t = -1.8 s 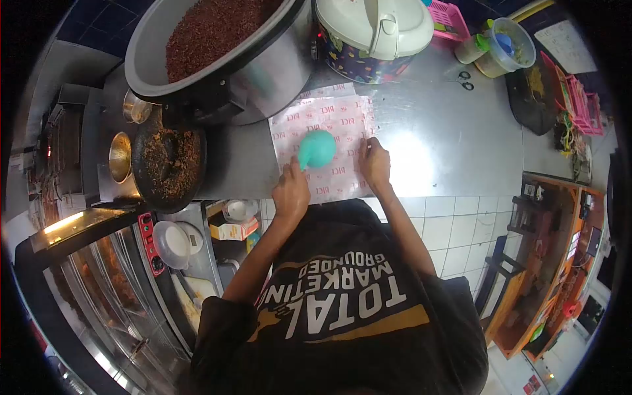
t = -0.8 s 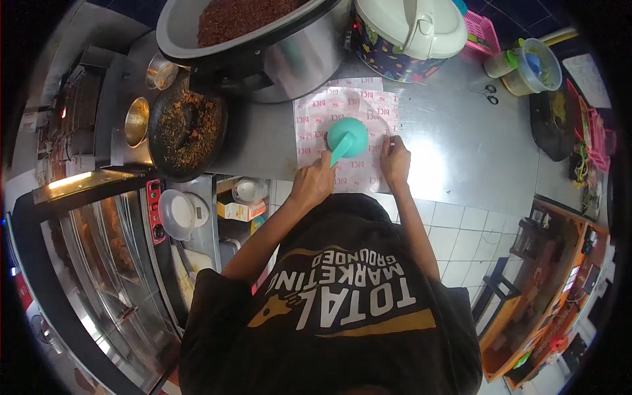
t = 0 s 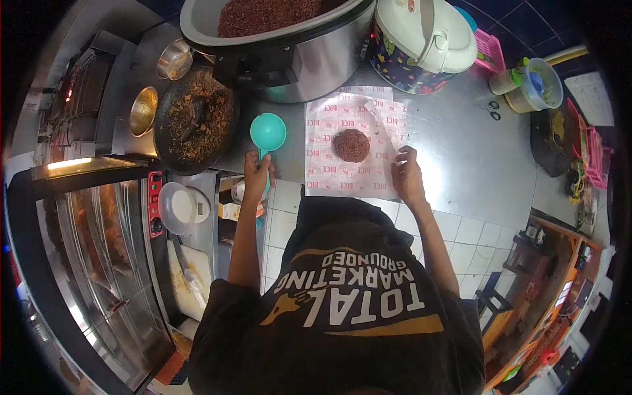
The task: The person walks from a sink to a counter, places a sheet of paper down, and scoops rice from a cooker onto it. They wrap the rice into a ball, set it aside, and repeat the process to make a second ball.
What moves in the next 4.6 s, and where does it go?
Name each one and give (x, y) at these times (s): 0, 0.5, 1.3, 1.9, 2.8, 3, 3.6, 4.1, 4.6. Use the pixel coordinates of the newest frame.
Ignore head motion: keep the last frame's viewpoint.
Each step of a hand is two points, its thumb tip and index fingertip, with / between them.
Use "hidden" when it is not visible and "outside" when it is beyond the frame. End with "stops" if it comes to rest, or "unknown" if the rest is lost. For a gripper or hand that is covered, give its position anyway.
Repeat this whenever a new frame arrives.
pink-printed paper wrapper for a rice ball: (353, 145) (353, 145) (353, 146) (355, 153) (354, 144) (354, 145) (355, 143) (356, 146) (354, 163)
left hand: (265, 152)/(268, 158) (261, 150)/(257, 153) (318, 191)/(319, 184) (314, 185)/(316, 181) (307, 153)/(305, 157) (310, 154)/(306, 149) (354, 182)/(359, 164) (354, 179)/(360, 161) (346, 181)/(352, 170)
right hand: (395, 166)/(398, 155) (390, 193)/(386, 178) (380, 190)/(381, 179) (389, 194)/(386, 189) (388, 168)/(394, 172) (391, 165)/(396, 173) (375, 126)/(384, 109) (375, 138)/(377, 135) (376, 181)/(373, 172)

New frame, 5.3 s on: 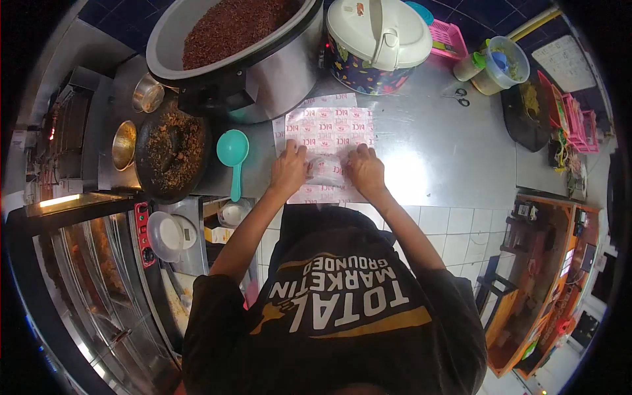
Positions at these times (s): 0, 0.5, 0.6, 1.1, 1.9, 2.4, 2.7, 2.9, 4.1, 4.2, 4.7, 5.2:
teal plastic rice scoop: (233, 153) (233, 153) (233, 153) (233, 153) (233, 153) (233, 153) (233, 153) (232, 155) (271, 13) (274, 23) (287, 29) (291, 31)
pink-printed paper wrapper for a rice ball: (325, 167) (326, 172) (325, 171) (326, 169) (351, 141) (362, 166) (409, 123) (414, 116) stops
left hand: (306, 163)/(303, 157) (303, 182)/(305, 176) (302, 183)/(304, 177) (306, 167)/(309, 158) (342, 157)/(343, 146) (349, 176)/(356, 140) (294, 161)/(282, 142) (237, 174)/(220, 165) (239, 25)/(240, 17) (244, 34)/(246, 25) (267, 36)/(261, 38) (277, 38)/(268, 44)
right hand: (349, 163)/(353, 158) (351, 181)/(349, 177) (351, 185)/(350, 180) (348, 170)/(345, 168) (371, 142)/(361, 138) (372, 149)/(358, 156) (415, 117)/(414, 116) (420, 105)/(421, 104) (312, 33)/(329, 9) (304, 39)/(322, 12) (298, 52)/(318, 22) (297, 43)/(318, 21)

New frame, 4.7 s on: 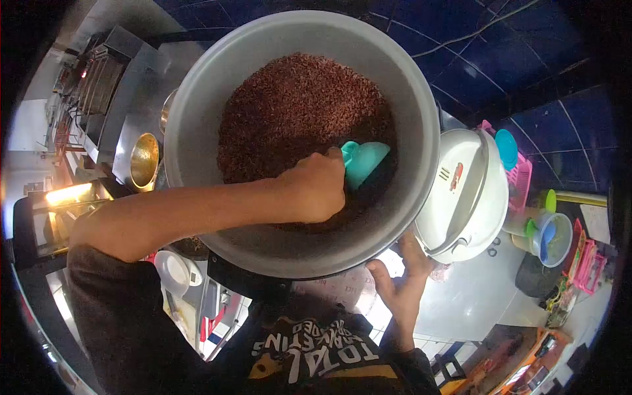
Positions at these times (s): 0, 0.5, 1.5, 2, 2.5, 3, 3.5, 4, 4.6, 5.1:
teal plastic rice scoop: (362, 163) (368, 171) (328, 149) (353, 185) (365, 193) (329, 147) (307, 354) (321, 280) (342, 281) (339, 301)
left hand: (333, 179)/(325, 167) (344, 194)/(330, 184) (291, 161)/(288, 147) (320, 199)/(311, 187) (331, 214)/(318, 203) (282, 157)/(283, 177) (261, 361)/(286, 339) (309, 292)/(306, 279) (321, 293)/(323, 278) (321, 308)/(318, 295)
right hand: (358, 263)/(403, 211) (361, 263)/(403, 212) (369, 257)/(407, 211) (368, 258)/(406, 211) (367, 255)/(404, 211) (390, 277)/(403, 263) (357, 300)/(369, 290) (356, 307)/(366, 298) (357, 309)/(366, 302) (344, 320)/(349, 311)

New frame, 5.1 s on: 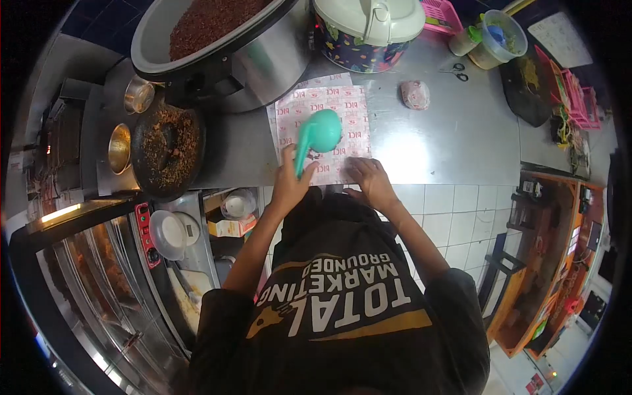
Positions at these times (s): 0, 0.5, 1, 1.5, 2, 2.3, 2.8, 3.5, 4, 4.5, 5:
teal plastic rice scoop: (319, 133) (241, 140) (233, 142) stops
left hand: (309, 159)/(298, 145) (235, 163)/(240, 168) (232, 162)/(229, 166) (311, 187)/(303, 169) (299, 169)/(300, 164) (289, 171)/(292, 167) (288, 168)/(289, 164) (286, 179)/(292, 173) (287, 145)/(290, 147) (289, 142)/(284, 137) (329, 169)/(330, 149)
right hand: (350, 185)/(349, 170) (350, 183)/(349, 174) (353, 175)/(352, 168) (352, 169)/(353, 164) (358, 163)/(359, 153) (361, 167)/(360, 158) (364, 161)/(362, 158) (365, 180)/(362, 175) (359, 158)/(363, 156) (365, 152)/(370, 157) (345, 118)/(353, 103)

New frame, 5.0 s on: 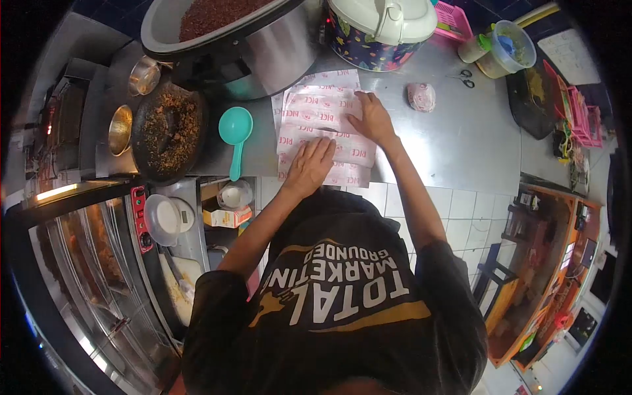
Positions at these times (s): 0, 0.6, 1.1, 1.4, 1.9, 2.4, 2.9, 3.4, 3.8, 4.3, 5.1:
teal plastic rice scoop: (236, 131) (236, 131) (236, 131) (236, 131) (236, 131) (236, 131) (236, 131) (236, 131) (236, 131) (238, 142) outside
pink-printed paper wrapper for a rice ball: (327, 129) (325, 135) (325, 146) (325, 147) (326, 149) (327, 147) (339, 123) (349, 145) (458, 121) (449, 115) (444, 97)
left hand: (331, 163)/(333, 143) (327, 161)/(329, 150) (308, 148)/(309, 140) (307, 146)/(306, 141) (294, 151)/(300, 146) (304, 139)/(310, 128) (327, 125)/(334, 113) (344, 136)/(352, 100) (315, 131)/(311, 111) (243, 157)/(230, 152) outside
right hand: (350, 114)/(359, 99) (352, 159)/(349, 153) (348, 158)/(346, 151) (347, 153)/(348, 143) (350, 155)/(350, 146) (352, 139)/(350, 137) (362, 111)/(353, 106) (365, 118)/(348, 123) (464, 110)/(458, 109) (460, 102)/(463, 99) outside

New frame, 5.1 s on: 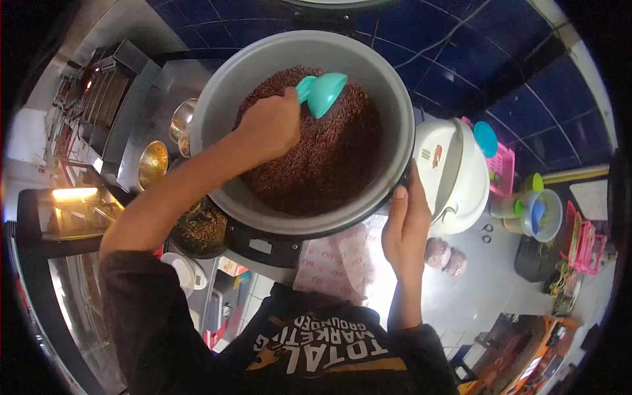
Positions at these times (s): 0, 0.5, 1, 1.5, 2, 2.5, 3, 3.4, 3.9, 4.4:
teal plastic rice scoop: (322, 93) (348, 110) (353, 121) (358, 124) (361, 129) (344, 133) (354, 155) (358, 163) (321, 132) (317, 271)
left hand: (287, 116)/(283, 103) (318, 131)/(314, 113) (333, 157)/(326, 135) (358, 155)/(339, 141) (351, 152)/(339, 148) (303, 136)/(315, 116) (326, 169)/(323, 160) (337, 182)/(325, 177) (287, 145)/(282, 156) (279, 308)/(290, 300)
right hand: (406, 188)/(419, 162) (409, 169)/(412, 147) (408, 171)/(409, 150) (411, 179)/(412, 152) (412, 177)/(415, 150) (418, 176)/(410, 154) (411, 176)/(407, 157) (414, 174)/(410, 151) (358, 270)/(375, 250) (380, 276)/(388, 269)

